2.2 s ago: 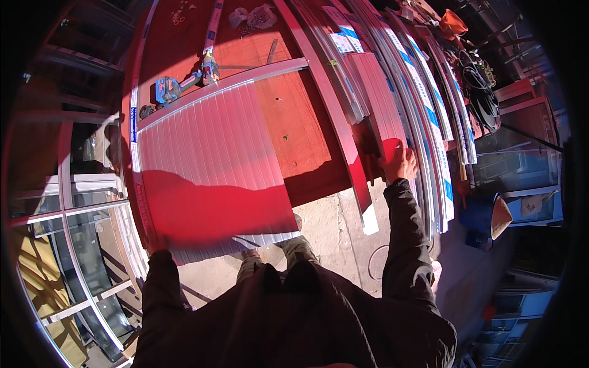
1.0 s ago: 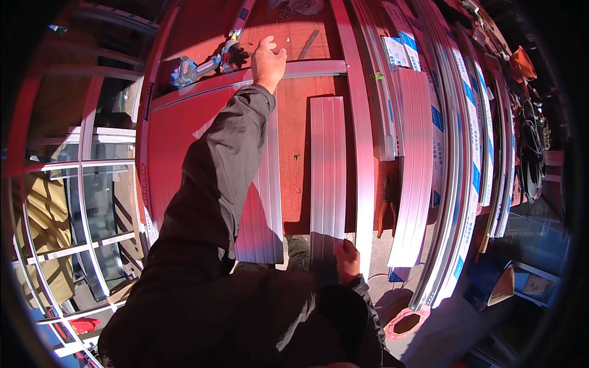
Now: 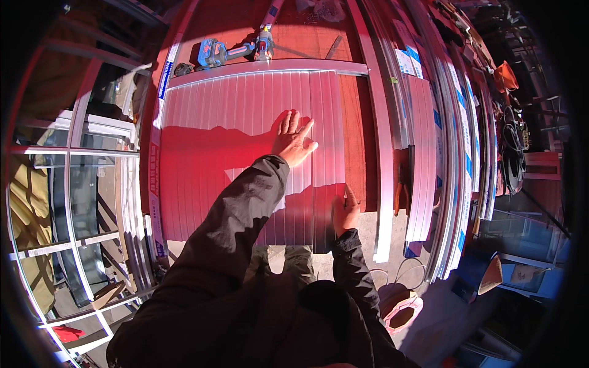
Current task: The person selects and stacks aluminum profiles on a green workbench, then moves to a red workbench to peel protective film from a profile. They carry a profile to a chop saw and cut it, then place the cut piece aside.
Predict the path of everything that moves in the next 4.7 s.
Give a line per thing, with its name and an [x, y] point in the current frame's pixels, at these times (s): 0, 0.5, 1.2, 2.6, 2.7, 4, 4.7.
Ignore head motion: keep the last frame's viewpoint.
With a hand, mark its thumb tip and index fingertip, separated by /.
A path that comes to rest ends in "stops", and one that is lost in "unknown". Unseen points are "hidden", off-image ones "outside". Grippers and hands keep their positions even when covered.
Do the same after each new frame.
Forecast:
ribbed aluminum slat: [422, 155] [422, 155] [422, 155] [431, 150] [425, 142] [358, 151] [357, 149]
right hand: [336, 198]/[343, 186] [341, 197]/[342, 185] [342, 195]/[343, 185] [417, 194]/[430, 183] [416, 196]/[423, 185] [367, 201]/[372, 187] [344, 194]/[373, 178]

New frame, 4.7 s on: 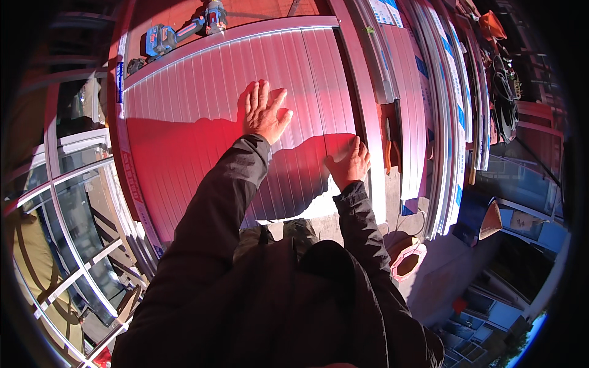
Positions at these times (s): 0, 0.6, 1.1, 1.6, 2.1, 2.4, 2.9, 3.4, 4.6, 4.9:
ribbed aluminum slat: [337, 112] [324, 110] [323, 97] [340, 104] [382, 127] stops
ribbed aluminum slat: [411, 109] [411, 109] [411, 109] [411, 109] [439, 108] [464, 129] [380, 177] [364, 180] stops
left hand: [288, 110]/[284, 88] [187, 129]/[163, 118] [150, 170]/[138, 169] [141, 168]/[129, 169] [322, 141]/[327, 125] [339, 141]/[345, 127] [321, 133]/[324, 118] [323, 133]/[315, 126] [330, 133]/[326, 120] [330, 133]/[325, 122]
right hand: [330, 157]/[359, 136] [320, 115]/[350, 94] [338, 88]/[357, 79] [329, 96]/[351, 80] [397, 155]/[423, 141] [397, 167]/[424, 154] [343, 235]/[368, 219] [334, 234]/[356, 219] [338, 232]/[372, 222] [338, 230]/[372, 221]

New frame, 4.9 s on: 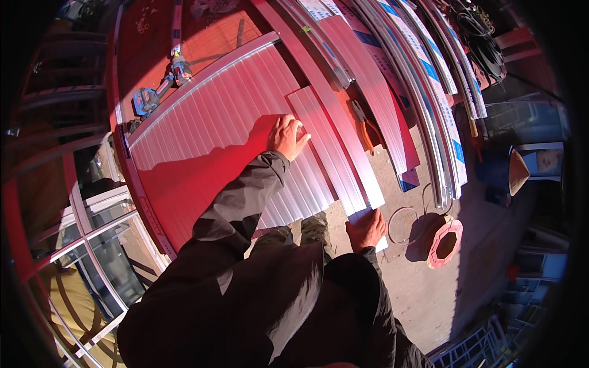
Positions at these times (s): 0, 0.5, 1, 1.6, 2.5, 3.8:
ribbed aluminum slat: [333, 164] [329, 173] [389, 203] [459, 256] [467, 256] [547, 235]
left hand: [306, 135]/[298, 126] [308, 145]/[300, 144] [376, 188]/[376, 182] [445, 248]/[447, 242] [461, 252]/[461, 243] [545, 232]/[544, 230]
right hand: [348, 225]/[378, 207] [340, 235]/[371, 219] [359, 256]/[394, 252] [406, 298]/[415, 296] [412, 329]/[407, 330] [516, 262]/[515, 262]

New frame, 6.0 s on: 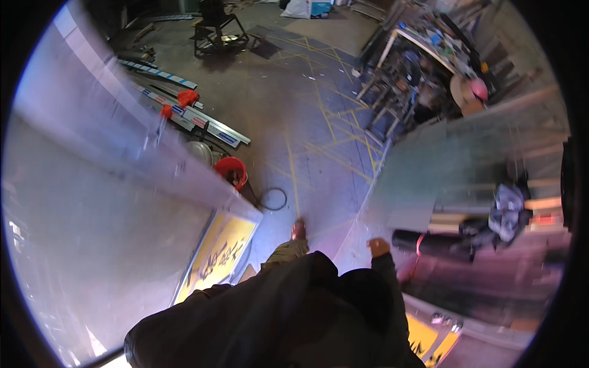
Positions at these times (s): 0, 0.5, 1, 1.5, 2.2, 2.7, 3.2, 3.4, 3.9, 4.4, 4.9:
ribbed aluminum slat: hidden hidden hidden [193, 73] [171, 67] [153, 51] [150, 47] [141, 40] [144, 35] [129, 39] [106, 34]
left hand: [236, 280]/[228, 280] [247, 165]/[239, 171] [255, 154]/[251, 165] [195, 71]/[190, 78] [174, 64]/[172, 70] [155, 48]/[153, 54] [153, 44]/[151, 48] [142, 38]/[140, 42] [146, 32]/[144, 36] [130, 37]/[130, 39] [108, 33]/[108, 34]
right hand: [368, 247]/[369, 247] [362, 171]/[363, 173] [294, 44]/[296, 50] [274, 55]/[278, 56] [200, 25]/[205, 27] [196, 26]/[200, 26] [181, 16]/[184, 17] [181, 16]/[184, 17] [174, 12]/[175, 12] [162, 18]/[164, 17] [136, 27]/[138, 27]

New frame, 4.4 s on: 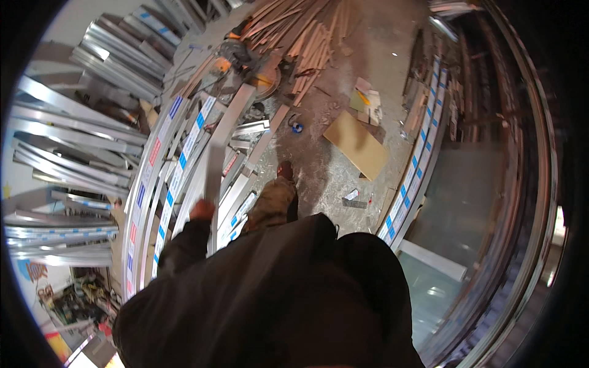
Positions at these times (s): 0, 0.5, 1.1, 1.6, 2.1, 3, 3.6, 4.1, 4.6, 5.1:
ribbed aluminum slat: [212, 193] [146, 72] [290, 101] stops
orange and gray chop saw: [238, 57] [238, 57] [238, 57] [238, 57] [242, 54] [256, 63] stops
left hand: [211, 203]/[205, 206] [154, 80]/[153, 83] [287, 101]/[292, 107] [291, 96]/[293, 103] stops
right hand: [354, 244]/[355, 248] [350, 116]/[352, 121] [287, 55]/[286, 56] [281, 89]/[284, 93] [236, 29]/[233, 22] [266, 59]/[268, 53] [269, 62]/[271, 56] [268, 61]/[269, 54] [271, 63]/[274, 57] [271, 64]/[274, 57]

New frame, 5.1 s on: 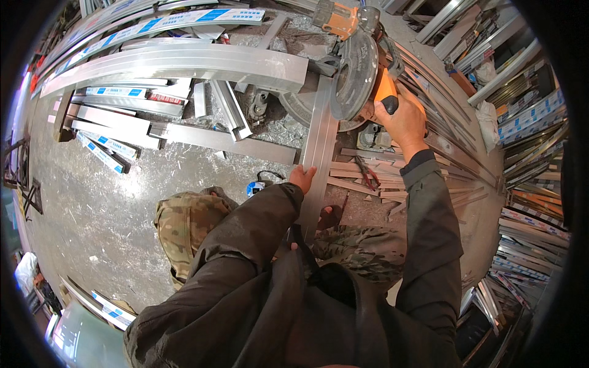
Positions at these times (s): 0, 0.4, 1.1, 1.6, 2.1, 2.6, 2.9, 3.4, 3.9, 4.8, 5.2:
ribbed aluminum slat: [317, 160] [318, 160] [317, 160] [318, 159] [317, 159] [315, 159] [315, 159] [328, 168] [346, 161] [402, 91] [350, 152]
orange and gray chop saw: [358, 75] [358, 75] [358, 79] [357, 79] [356, 81] [355, 80] [354, 82] [353, 80] [363, 70] [373, 44] [375, 44]
left hand: [315, 167]/[303, 169] [317, 167]/[303, 169] [316, 167]/[305, 171] [315, 166]/[306, 170] [317, 167]/[303, 168] [312, 196]/[303, 193] [303, 223]/[299, 219] [321, 220]/[320, 220] [345, 209]/[344, 218] [400, 93]/[407, 109] [348, 201]/[352, 214]
right hand: [376, 103]/[391, 108] [376, 103]/[392, 107] [374, 107]/[391, 111] [370, 111]/[388, 116] [367, 117]/[386, 119] [364, 118]/[381, 119] [361, 115]/[378, 117] [362, 116]/[380, 116] [378, 100]/[394, 104] [399, 55]/[408, 61] [406, 28]/[416, 44]

